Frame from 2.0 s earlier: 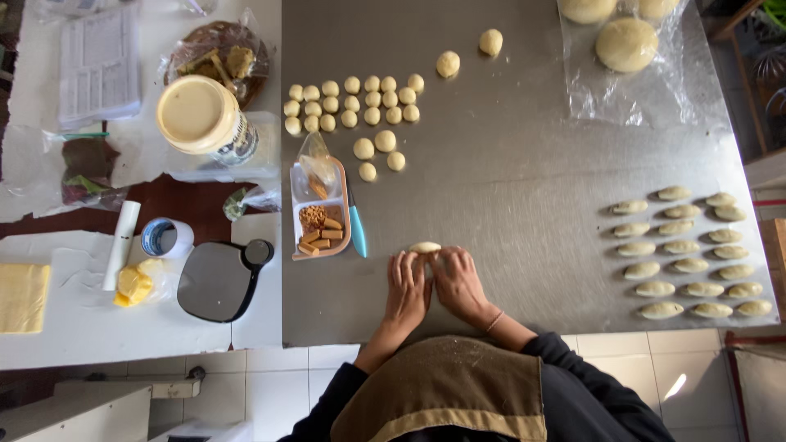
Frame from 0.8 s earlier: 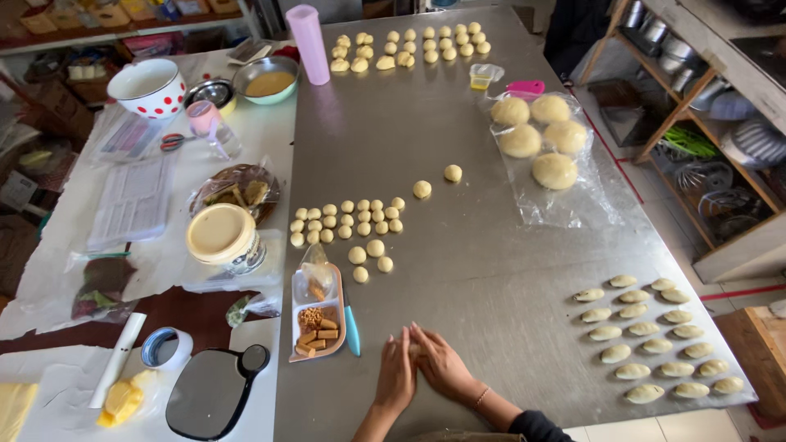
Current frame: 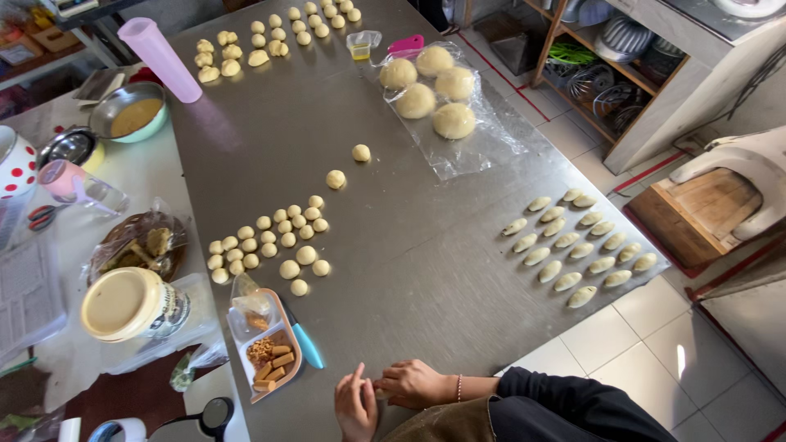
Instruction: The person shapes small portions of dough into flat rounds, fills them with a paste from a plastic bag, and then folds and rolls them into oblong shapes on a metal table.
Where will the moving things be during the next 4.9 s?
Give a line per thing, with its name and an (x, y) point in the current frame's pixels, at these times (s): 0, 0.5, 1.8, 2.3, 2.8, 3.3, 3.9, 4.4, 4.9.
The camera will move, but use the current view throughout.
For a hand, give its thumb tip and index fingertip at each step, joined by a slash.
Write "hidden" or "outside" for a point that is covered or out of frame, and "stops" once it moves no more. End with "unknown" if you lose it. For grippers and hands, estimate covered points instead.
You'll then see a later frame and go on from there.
oblong filled dough piece: (425, 310) (453, 279) (502, 223) stops
left hand: (369, 383)/(361, 367) (360, 345)/(351, 333) (391, 368)/(379, 335) (402, 346)/(389, 326) (401, 348)/(389, 328) (401, 345)/(389, 326) (400, 349)/(390, 330) (396, 330)/(386, 312) (396, 320)/(386, 301)
right hand: (386, 401)/(376, 388) (449, 280)/(449, 261) (489, 231)/(493, 222) (466, 263)/(465, 249) (466, 265)/(466, 252) (481, 252)/(485, 231) (498, 252)/(503, 226) (529, 276)/(533, 274) (494, 256)/(502, 257)

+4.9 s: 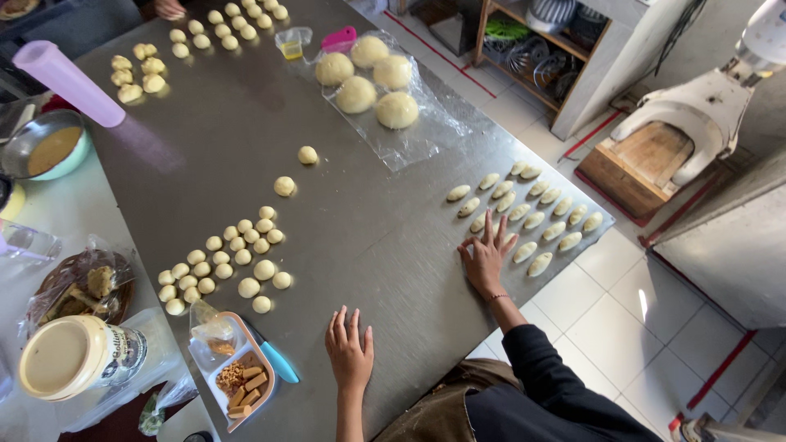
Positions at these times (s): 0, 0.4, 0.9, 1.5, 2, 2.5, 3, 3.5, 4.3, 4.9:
small dough portion: (166, 277) (166, 277) (166, 277) (166, 277) (222, 295) (280, 314) (340, 334) (333, 330) (324, 325) (322, 332)
small dough portion: (181, 270) (181, 270) (181, 270) (181, 270) (236, 288) (294, 308) (354, 328) (352, 315) (350, 296) (346, 300)
left hand: (369, 329)/(356, 312) (369, 337)/(356, 319) (372, 343)/(358, 328) (174, 304)/(163, 297) (196, 288)/(190, 273) (183, 285)/(178, 280) (349, 339)/(331, 316) (323, 336)/(308, 325) (348, 346)/(316, 326) (365, 322)/(340, 301)
right hand: (458, 250)/(466, 250) (473, 203)/(479, 201) (479, 210)/(478, 212) (434, 256)/(441, 251) unknown

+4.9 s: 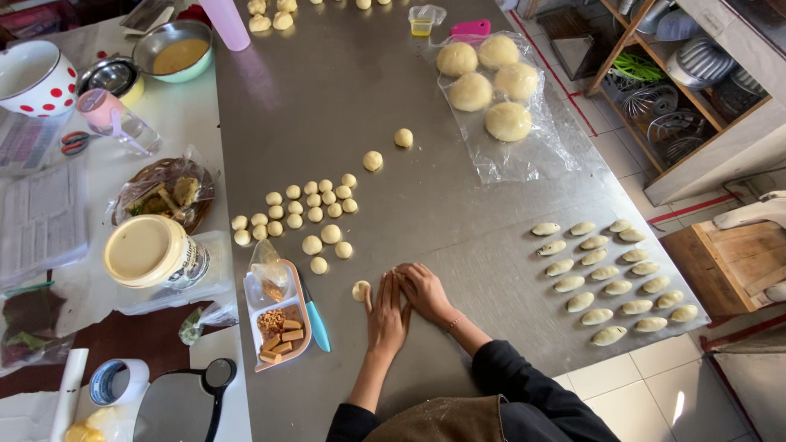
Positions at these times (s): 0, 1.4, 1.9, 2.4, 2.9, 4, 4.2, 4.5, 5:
small dough portion: (274, 198) hidden (439, 320) (433, 331) hidden (445, 234) (458, 263) stops
small dough portion: (293, 192) hidden hidden (428, 279) (416, 268) stops
left hand: (411, 300)/(395, 273) (351, 202)/(353, 197) (437, 309)/(437, 285) (441, 312)/(425, 277) (408, 306)/(399, 287) (447, 260)/(443, 235) (458, 285)/(460, 264) (458, 297)/(461, 274) (354, 209)/(340, 194)
right hand: (402, 278)/(400, 267) (420, 263)/(431, 230) (443, 275)/(432, 264) (441, 305)/(430, 281) (422, 344)/(419, 324) (456, 245)/(455, 236) (468, 274)/(465, 258) (473, 289)/(468, 268) (482, 285)/(488, 256)

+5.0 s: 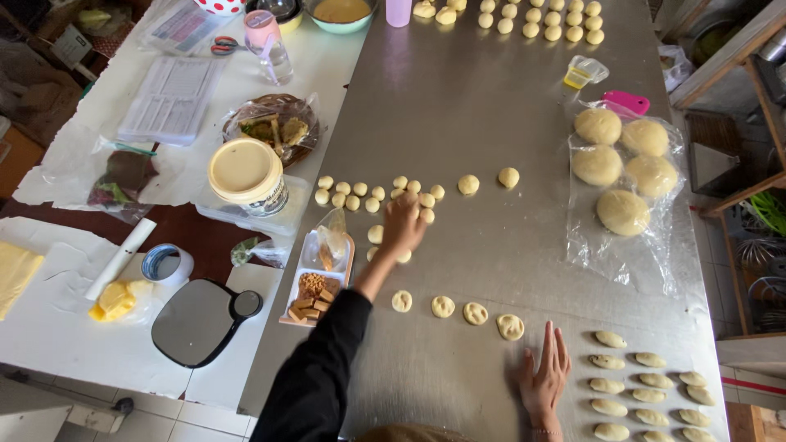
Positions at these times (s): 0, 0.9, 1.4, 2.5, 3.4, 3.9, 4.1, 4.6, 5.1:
small dough portion: (400, 182) (390, 278) (386, 322) (386, 328) stops
small dough portion: (414, 187) (468, 338) (431, 328) (429, 330) (424, 334) stops
small dough portion: (437, 192) (437, 192) (437, 192) (437, 192) (449, 204) (473, 352) (465, 358) (462, 363) (443, 346)
left hand: (428, 219)/(422, 199) (463, 349)/(471, 333) (388, 344)/(387, 323) (438, 376)/(431, 333) (425, 378)/(410, 345) (464, 381)/(463, 350) (473, 394)/(467, 354) (469, 404)/(453, 357) (307, 333)/(267, 315)
right hand: (527, 351)/(546, 326) (465, 350)/(472, 334) (433, 345)/(434, 335) (428, 354)/(433, 331) (448, 208)/(444, 199) (471, 375)/(467, 359) (476, 382)/(473, 365) (474, 386)/(473, 358) (415, 356)/(420, 333)

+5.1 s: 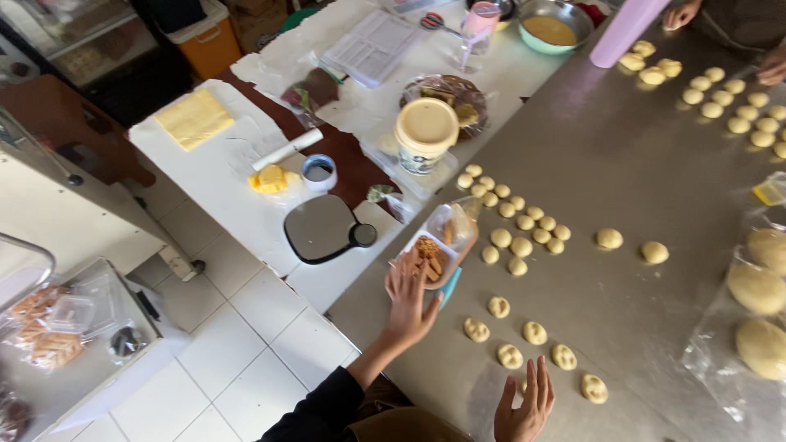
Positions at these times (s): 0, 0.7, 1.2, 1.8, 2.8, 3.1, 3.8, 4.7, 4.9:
plastic bag of paste: (458, 221) (458, 221) (475, 226) (537, 345) (572, 400) (591, 382) (550, 282) (612, 338) (506, 362)
left hand: (442, 296)/(424, 261) (364, 211)/(364, 205) (470, 224)/(460, 216) (516, 334)/(515, 324) (553, 425)/(546, 422) (580, 400)/(569, 394) (544, 287)/(532, 285) (541, 337)/(546, 322) (538, 349)/(552, 334)
right hand: (512, 379)/(530, 363) (470, 323)/(487, 309) (489, 330)/(508, 316) (516, 363)/(511, 353) (530, 360)/(520, 322) (542, 339)/(538, 319) (537, 303)/(531, 314) (558, 344)/(598, 346) (527, 351)/(546, 341)

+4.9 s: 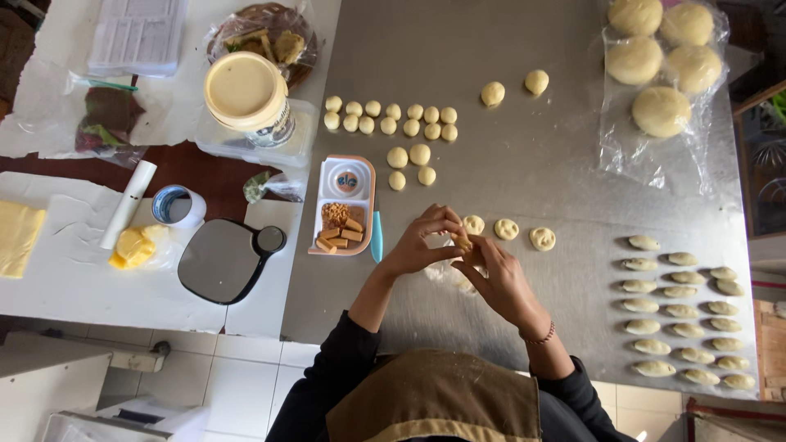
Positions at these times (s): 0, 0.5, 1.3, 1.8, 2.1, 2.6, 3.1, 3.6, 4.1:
plastic bag of paste: (452, 273) (449, 306) (442, 312) (439, 315) (450, 317) (450, 316) (446, 328) stops
left hand: (463, 254)/(465, 232) (472, 264)/(479, 249) (482, 268)/(485, 266) (452, 252)/(454, 237) (431, 222)/(429, 214) (437, 237)/(434, 227) (472, 276)/(483, 271) (473, 274)/(478, 269) (479, 281)/(488, 285)
right hand: (456, 261)/(466, 240) (485, 268)/(472, 265) (487, 269)/(473, 255) (479, 263)/(475, 278) (494, 265)/(490, 281) (496, 267)/(488, 278) (486, 277)/(466, 269) (486, 282)/(472, 289) (487, 284)/(473, 273)

